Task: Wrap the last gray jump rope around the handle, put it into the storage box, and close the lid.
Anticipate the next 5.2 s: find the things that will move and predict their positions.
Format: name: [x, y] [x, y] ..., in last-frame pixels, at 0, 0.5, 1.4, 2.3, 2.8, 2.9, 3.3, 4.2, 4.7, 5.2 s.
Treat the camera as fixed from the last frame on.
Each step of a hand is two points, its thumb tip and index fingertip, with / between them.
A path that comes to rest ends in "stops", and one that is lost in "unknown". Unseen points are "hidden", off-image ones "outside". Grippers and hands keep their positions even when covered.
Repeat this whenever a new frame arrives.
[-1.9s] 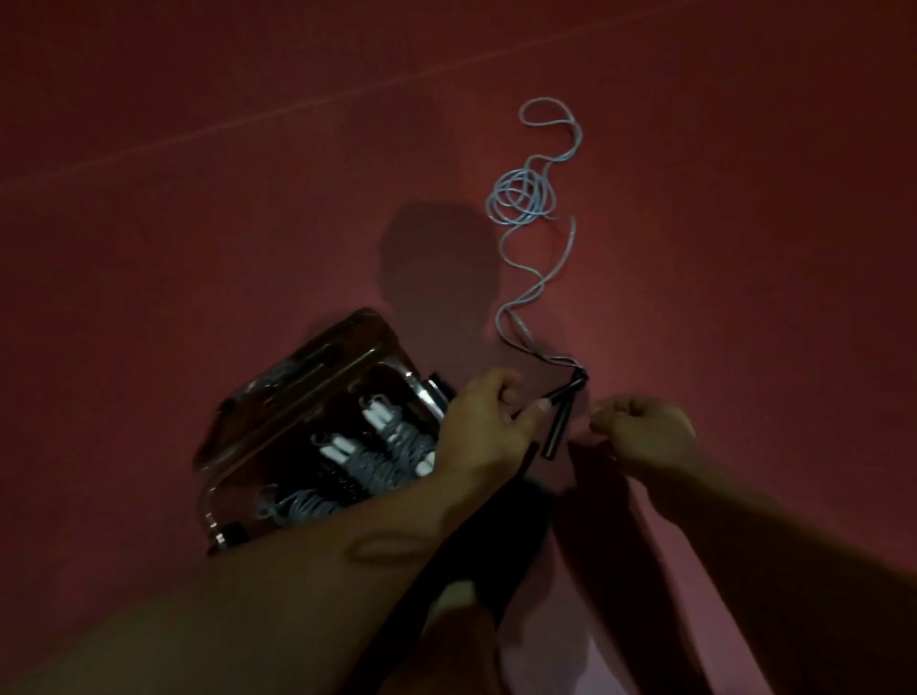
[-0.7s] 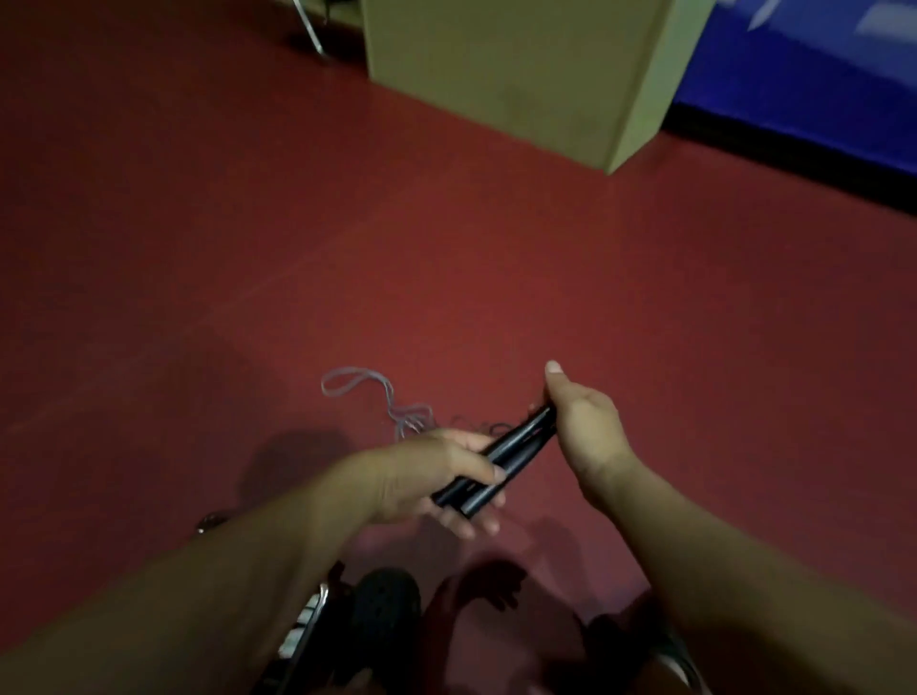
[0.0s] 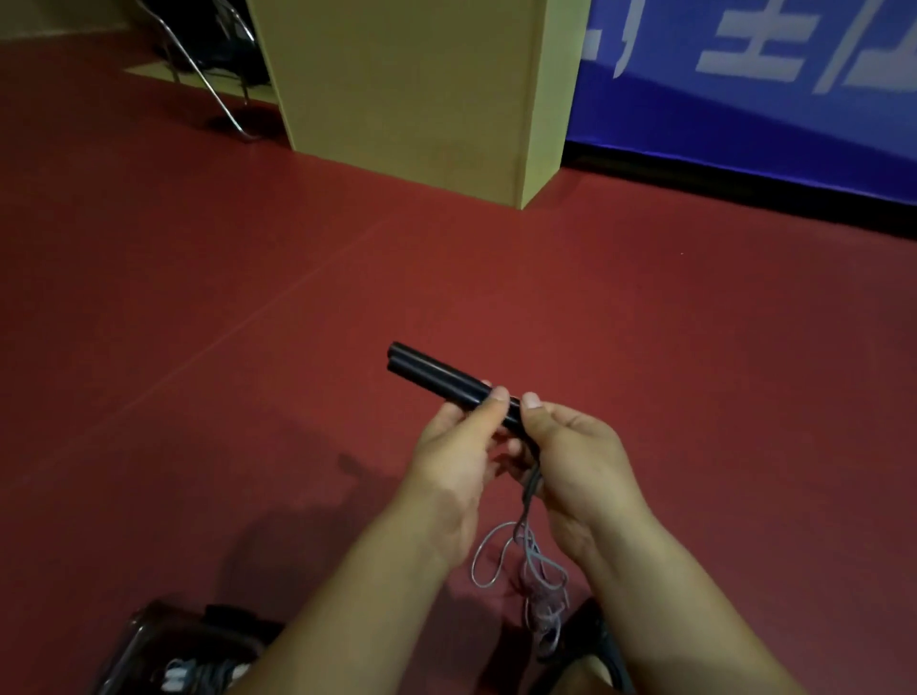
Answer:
gray jump rope with black handles: [464, 391] [402, 376] [336, 361] [409, 447] [452, 474] [455, 476] [439, 417] [382, 397] [456, 468] [459, 504]
left hand: [506, 396]/[510, 396] [425, 375]/[446, 370] [347, 363]/[352, 378] [402, 425]/[419, 468] [440, 500]/[456, 502] [446, 485]/[465, 480] [440, 424]/[460, 439] [390, 404]/[394, 410] [463, 484]/[461, 483] [460, 520]/[456, 523]
right hand: [520, 396]/[497, 413] [452, 410]/[432, 437] [477, 487]/[496, 494] [506, 402]/[499, 423] [501, 400]/[515, 404] [498, 401]/[511, 407] [459, 434]/[470, 453] [451, 449]/[465, 468] [457, 426]/[462, 455] [458, 442]/[483, 443]

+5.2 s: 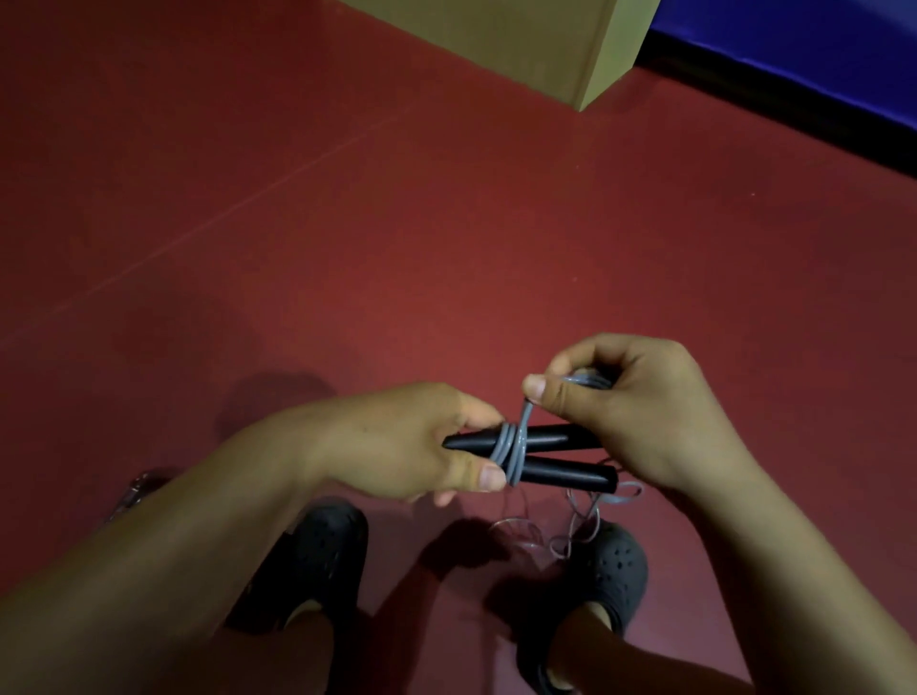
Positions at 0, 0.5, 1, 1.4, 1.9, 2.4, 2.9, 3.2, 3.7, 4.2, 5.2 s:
gray jump rope with black handles: [510, 454] [544, 399] [510, 352] [502, 360] [471, 314] [432, 310] [494, 392] [511, 430] [557, 428] [520, 327] [454, 315]
left hand: [510, 474]/[504, 476] [531, 411]/[552, 443] [505, 366]/[495, 397] [507, 387]/[489, 404] [478, 332]/[458, 368] [445, 323]/[413, 362] [491, 410]/[466, 426] [504, 451]/[469, 462] [547, 450]/[504, 472] [517, 342]/[511, 385] [444, 325]/[429, 368]
right hand: [521, 382]/[548, 387] [555, 384]/[577, 407] [538, 370]/[544, 399] [509, 346]/[521, 397] [504, 345]/[489, 373] [507, 371]/[524, 404] [521, 364]/[520, 389] [526, 378]/[530, 380] [581, 347]/[587, 346] [515, 383]/[518, 389] [542, 366]/[563, 400]

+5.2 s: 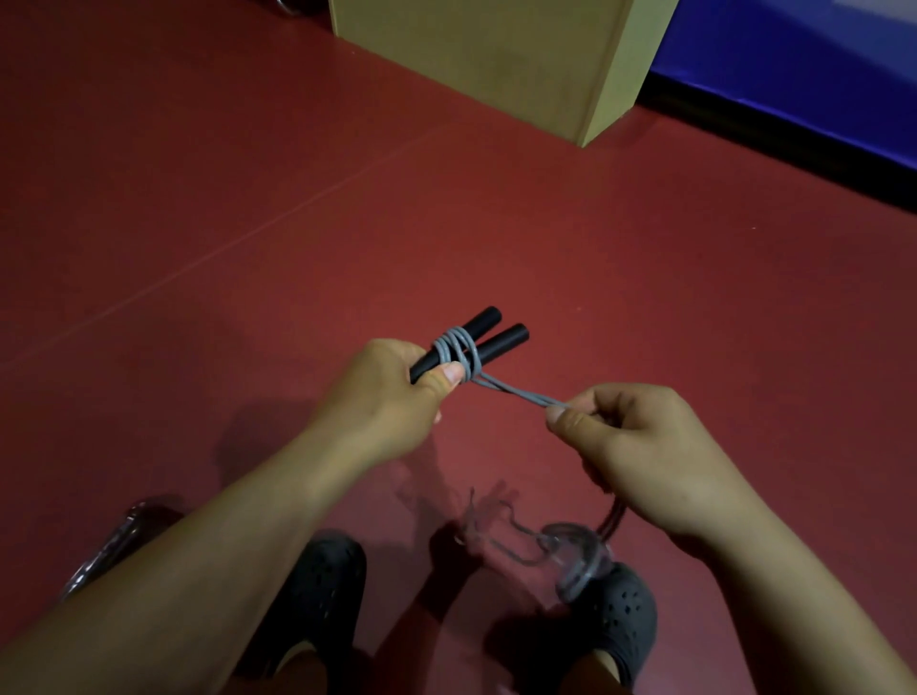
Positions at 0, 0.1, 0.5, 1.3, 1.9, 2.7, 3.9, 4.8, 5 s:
gray jump rope with black handles: [458, 353] [445, 347] [498, 426] [567, 482] [540, 368] [458, 332] [559, 469] [547, 349] [527, 339]
left hand: [448, 362]/[432, 405] [443, 358]/[421, 398] [485, 440]/[456, 458] [545, 506]/[514, 514] [527, 389]/[531, 411] [452, 340]/[459, 365] [546, 492]/[522, 500] [513, 382]/[533, 406] [506, 388]/[526, 403]
right hand: [547, 406]/[568, 441] [543, 403]/[567, 441] [570, 386]/[564, 401] [576, 395]/[587, 408] [533, 403]/[545, 437] [520, 403]/[489, 406] [582, 405]/[588, 395] [538, 386]/[512, 430] [537, 372]/[508, 417]

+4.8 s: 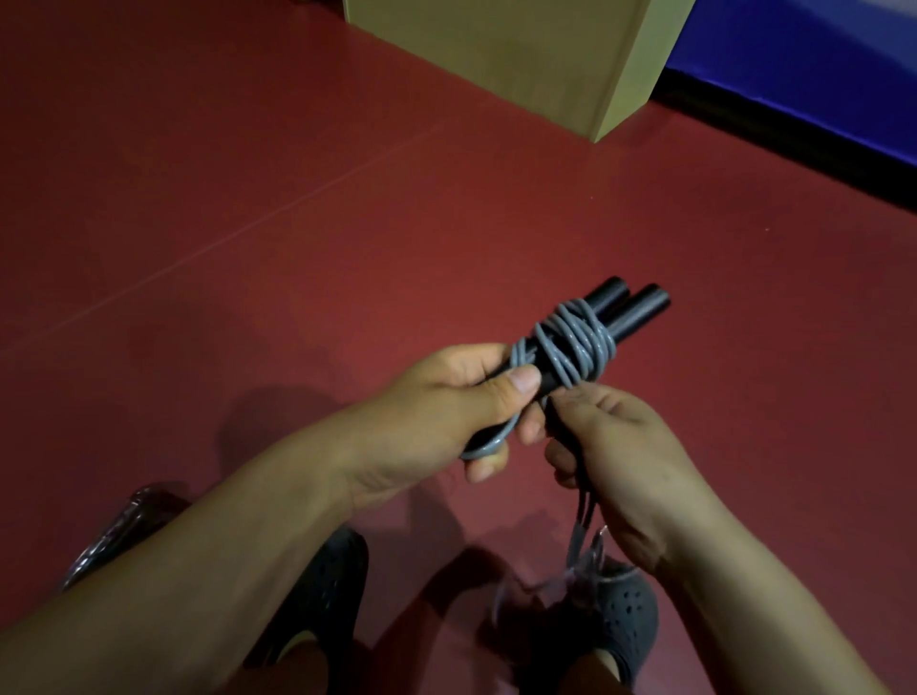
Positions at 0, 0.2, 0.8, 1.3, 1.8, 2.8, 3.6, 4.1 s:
gray jump rope with black handles: [567, 348] [547, 337] [503, 348] [472, 353] [527, 468] [582, 386] [483, 348] [491, 420]
left hand: [534, 381]/[552, 405] [526, 387]/[546, 403] [490, 380]/[466, 393] [454, 380]/[427, 386] [497, 479]/[481, 480] [534, 425]/[538, 433] [463, 369]/[445, 382] [475, 434]/[443, 432]
right hand: [555, 385]/[529, 429] [555, 371]/[523, 416] [504, 440]/[501, 456] [501, 434]/[529, 466] [558, 418]/[549, 426] [548, 423]/[547, 447] [527, 457]/[507, 451] [526, 438]/[510, 427]

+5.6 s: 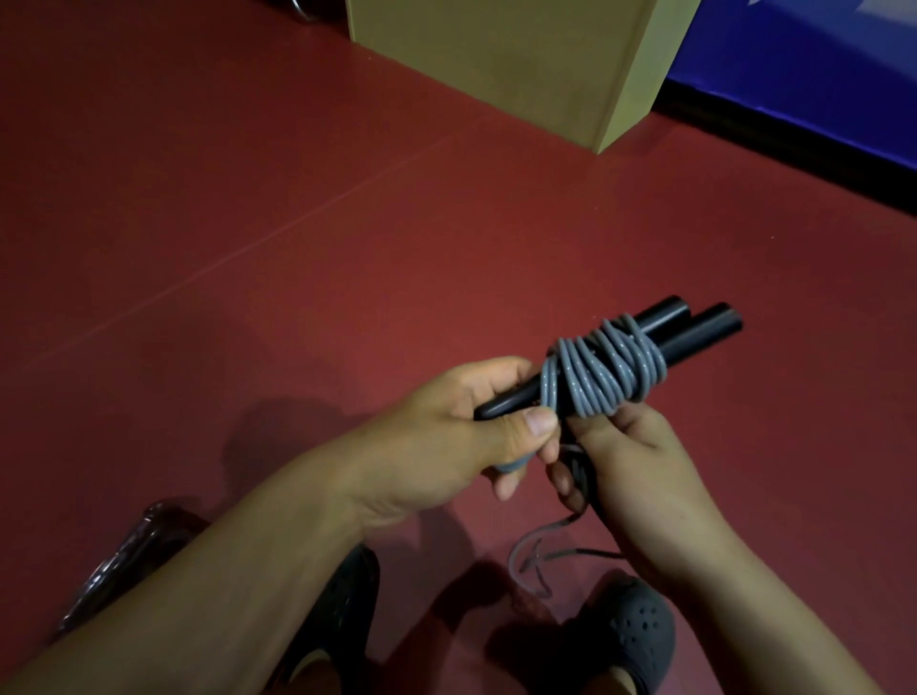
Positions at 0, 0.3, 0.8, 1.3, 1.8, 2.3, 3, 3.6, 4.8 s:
gray jump rope with black handles: [602, 368] [565, 350] [494, 316] [465, 302] [462, 327] [482, 355] [572, 500] [632, 475] [515, 378]
left hand: [547, 423]/[563, 418] [530, 391]/[530, 414] [479, 350]/[485, 365] [452, 333]/[457, 347] [447, 354]/[446, 363] [461, 379]/[450, 384] [528, 496]/[533, 493] [553, 482]/[561, 483] [491, 391]/[470, 400]
right hand: [562, 410]/[549, 436] [542, 413]/[526, 437] [525, 429]/[519, 447] [569, 434]/[572, 478] [566, 417]/[568, 459] [545, 419]/[567, 468] [577, 415]/[609, 434] [591, 405]/[609, 426] [564, 407]/[561, 432]

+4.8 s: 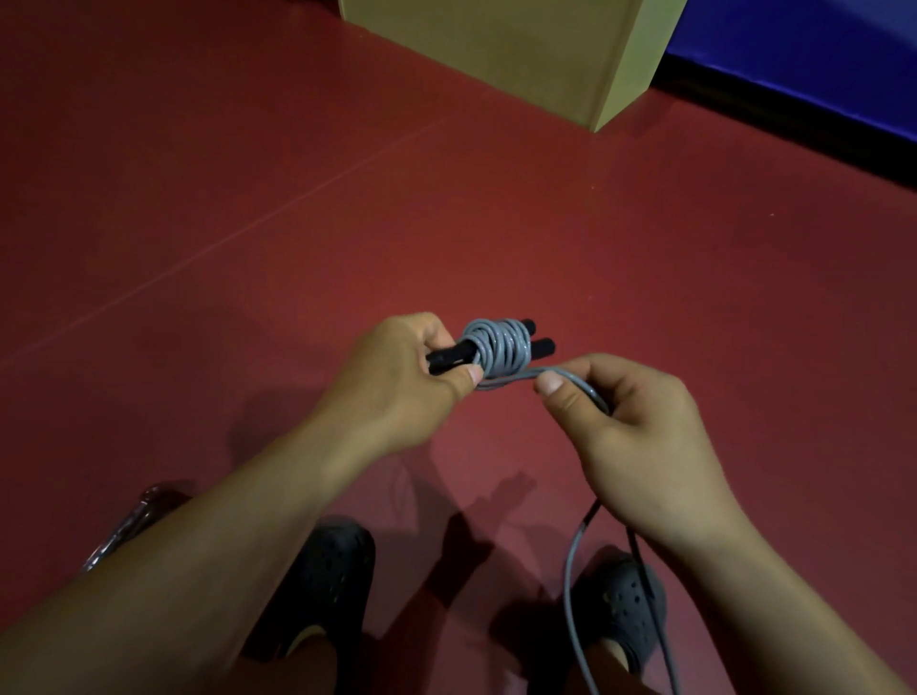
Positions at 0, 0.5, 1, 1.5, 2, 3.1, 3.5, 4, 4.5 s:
gray jump rope with black handles: [496, 348] [542, 434] [577, 474] [611, 487] [589, 339] [538, 418] [557, 485] [616, 476] [603, 368]
left hand: [473, 363]/[452, 371] [500, 427]/[496, 439] [524, 454]/[527, 458] [532, 449]/[531, 462] [536, 356]/[528, 378] [496, 393]/[486, 411] [513, 444]/[514, 454] [542, 434]/[545, 433] [531, 363]/[546, 377]
right hand: [543, 374]/[541, 400] [548, 373]/[546, 389] [564, 390]/[587, 401] [590, 385]/[594, 390] [523, 387]/[533, 432] [555, 373]/[573, 393] [545, 403]/[559, 399] [585, 384]/[582, 394] [539, 392]/[547, 410]

